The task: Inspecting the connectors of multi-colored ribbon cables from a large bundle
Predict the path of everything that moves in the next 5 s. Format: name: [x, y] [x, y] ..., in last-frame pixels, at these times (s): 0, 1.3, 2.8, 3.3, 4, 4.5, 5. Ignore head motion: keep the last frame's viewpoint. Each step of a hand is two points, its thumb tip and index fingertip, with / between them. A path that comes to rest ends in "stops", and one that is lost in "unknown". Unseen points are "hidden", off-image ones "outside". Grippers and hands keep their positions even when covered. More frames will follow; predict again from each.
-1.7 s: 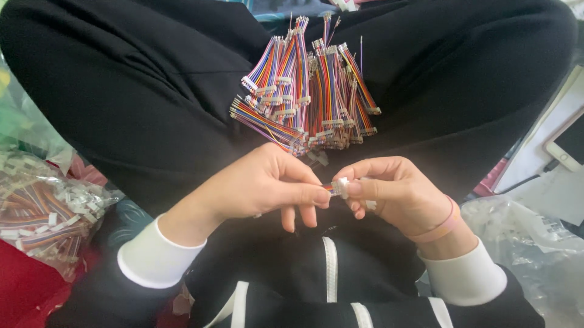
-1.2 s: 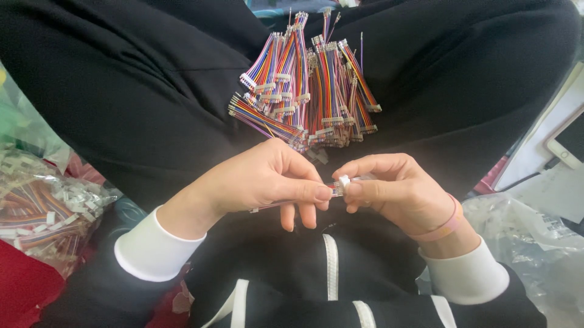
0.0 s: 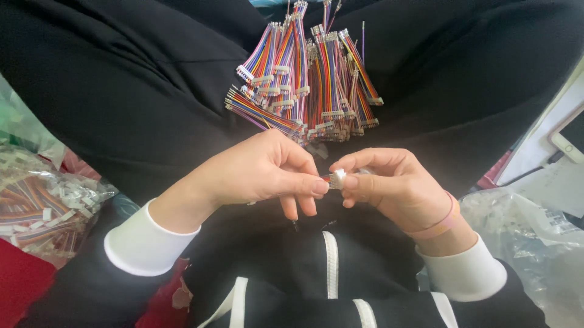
multi-colored ribbon cable with white connectors: [326, 181] [322, 170] [321, 167] [312, 161] hidden hidden hidden
multi-colored ribbon cable with white connectors: [264, 109] [264, 109] [264, 109] [264, 109] [264, 109] [298, 112] [317, 108]
left hand: [322, 191]/[319, 201] [312, 180]/[306, 197] [318, 168]/[303, 186] [313, 165]/[300, 174] [280, 130]/[260, 149] [287, 134]/[304, 119] [323, 137]/[340, 131]
right hand: [348, 182]/[337, 172] [340, 179]/[335, 167] [330, 176]/[329, 165] [337, 168]/[332, 158] [307, 165]/[314, 147] [328, 143]/[322, 150] [350, 146]/[321, 152]

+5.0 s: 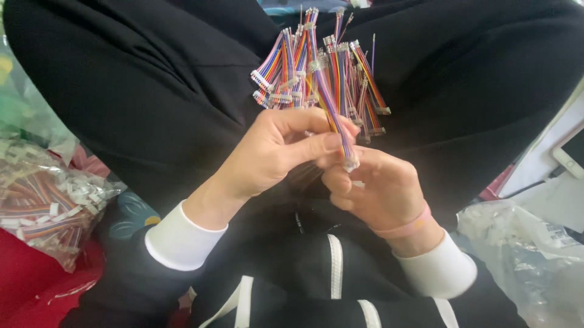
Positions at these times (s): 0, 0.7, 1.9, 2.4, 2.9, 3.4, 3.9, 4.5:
multi-colored ribbon cable with white connectors: [333, 114] [324, 133] [311, 179] [340, 180] [340, 200] [346, 209] [332, 201] [337, 192]
left hand: [336, 142]/[352, 136] [330, 122]/[350, 124] [345, 157]/[350, 161] [339, 189]/[350, 193] [340, 206]/[350, 210] [343, 215]/[352, 217] [336, 203]/[340, 213] [334, 198]/[336, 208]
right hand: [360, 151]/[331, 157] [332, 178]/[320, 176] [368, 131]/[349, 142] [366, 156]/[344, 150] [348, 192]/[347, 190] [348, 206]/[342, 206] [357, 197]/[350, 195] [354, 196]/[346, 186]

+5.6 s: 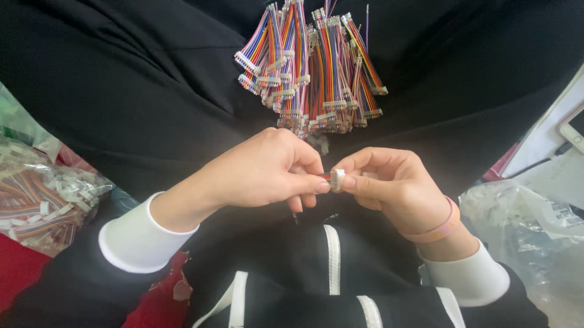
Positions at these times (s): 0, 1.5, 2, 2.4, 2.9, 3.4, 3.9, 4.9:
multi-colored ribbon cable with white connectors: [325, 179] [323, 164] [325, 162] [322, 166] [327, 158] [319, 151] [306, 161] [304, 161]
left hand: [321, 184]/[325, 195] [317, 160]/[313, 186] [324, 154]/[321, 165] [318, 154]/[314, 169] [328, 162]/[322, 179] [316, 158]/[313, 164] [312, 165]/[301, 175] [308, 169]/[302, 179]
right hand: [341, 182]/[338, 177] [327, 167]/[330, 160] [347, 165]/[342, 155] [345, 167]/[337, 157] [339, 166]/[334, 157] [333, 160]/[332, 151] [330, 165]/[327, 156] [332, 166]/[325, 159]

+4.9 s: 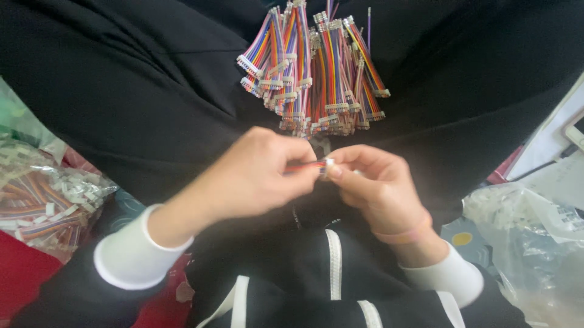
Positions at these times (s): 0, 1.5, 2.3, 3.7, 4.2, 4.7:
multi-colored ribbon cable with white connectors: hidden [277, 167] [318, 136] [312, 167] [319, 192] [320, 133]
left hand: [312, 175]/[305, 184] [255, 146]/[243, 168] [328, 174]/[349, 157] [331, 146]/[345, 135] [343, 171]/[351, 176] [318, 143]/[334, 141]
right hand: [335, 171]/[328, 164] [310, 184]/[294, 164] [328, 178]/[315, 189] [371, 136]/[350, 131] [343, 149]/[328, 139] [366, 146]/[340, 109]

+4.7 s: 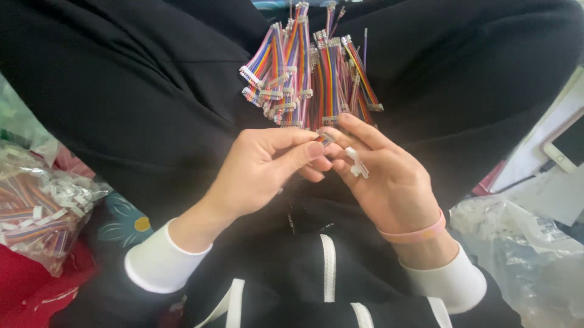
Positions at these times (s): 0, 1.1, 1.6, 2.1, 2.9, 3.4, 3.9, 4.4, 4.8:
multi-colored ribbon cable with white connectors: [321, 140] [330, 197] [330, 189] [333, 184] [331, 185] [329, 188] [328, 177] [330, 170] [328, 171]
left hand: [319, 149]/[334, 148] [323, 203]/[329, 212] [328, 195]/[321, 208] [331, 189]/[323, 202] [328, 194]/[324, 202] [326, 196]/[321, 204] [327, 185]/[319, 196] [325, 178]/[316, 198] [321, 175]/[313, 192]
right hand: [363, 154]/[339, 118] [351, 189]/[340, 185] [353, 184]/[340, 178] [355, 181]/[341, 174] [353, 186]/[341, 176] [351, 190]/[339, 181] [342, 186]/[337, 176] [345, 174]/[341, 165] [348, 174]/[343, 164]

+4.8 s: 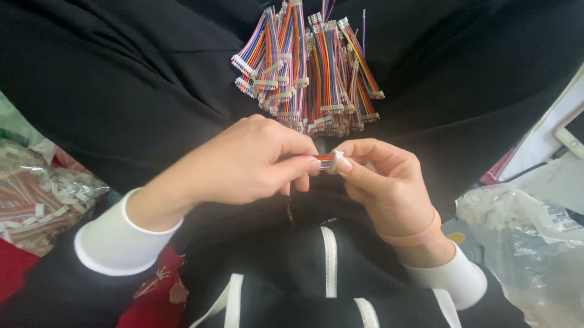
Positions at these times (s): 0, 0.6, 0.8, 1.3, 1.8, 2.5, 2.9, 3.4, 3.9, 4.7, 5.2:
multi-colored ribbon cable with white connectors: hidden hidden hidden hidden hidden [324, 64] [324, 64] [312, 67] [307, 77] [304, 171] [293, 163]
left hand: [314, 167]/[307, 185] [313, 166]/[299, 178] [316, 156]/[297, 174] [320, 155]/[308, 160] [310, 166]/[302, 175] [310, 66]/[294, 77] [302, 51]/[287, 68] [313, 113]/[295, 107] [320, 120]/[317, 149] [336, 140]/[346, 147] [329, 132]/[342, 132]
right hand: [344, 165]/[339, 155] [339, 171]/[334, 162] [334, 169]/[331, 157] [342, 162]/[337, 155] [335, 166]/[328, 156] [343, 146]/[329, 149] [354, 107]/[328, 105] [330, 105]/[318, 112] [330, 126]/[331, 140] [336, 126]/[324, 119] [343, 113]/[330, 113]

